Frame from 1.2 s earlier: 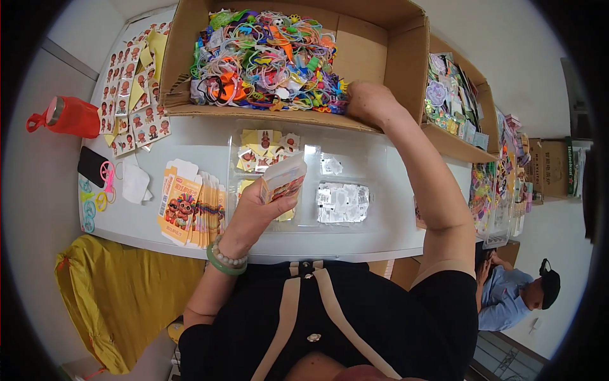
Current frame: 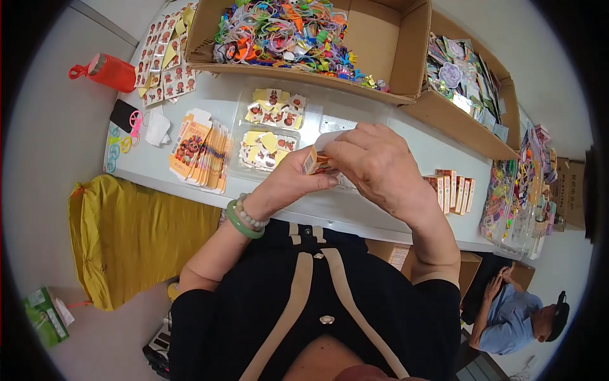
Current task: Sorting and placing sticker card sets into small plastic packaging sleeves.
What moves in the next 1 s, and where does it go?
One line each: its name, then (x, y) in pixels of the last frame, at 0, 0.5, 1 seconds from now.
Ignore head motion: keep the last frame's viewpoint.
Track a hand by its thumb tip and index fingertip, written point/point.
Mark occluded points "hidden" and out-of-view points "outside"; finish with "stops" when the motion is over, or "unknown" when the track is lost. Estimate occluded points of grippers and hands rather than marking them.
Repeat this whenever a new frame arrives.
small orange printed carton: (321, 158) (331, 165) (341, 159)
left hand: (335, 182)/(341, 160) (346, 188)/(353, 162) (352, 186)/(360, 157)
right hand: (348, 162)/(335, 150) (361, 173)/(348, 165) (359, 164)/(360, 152)

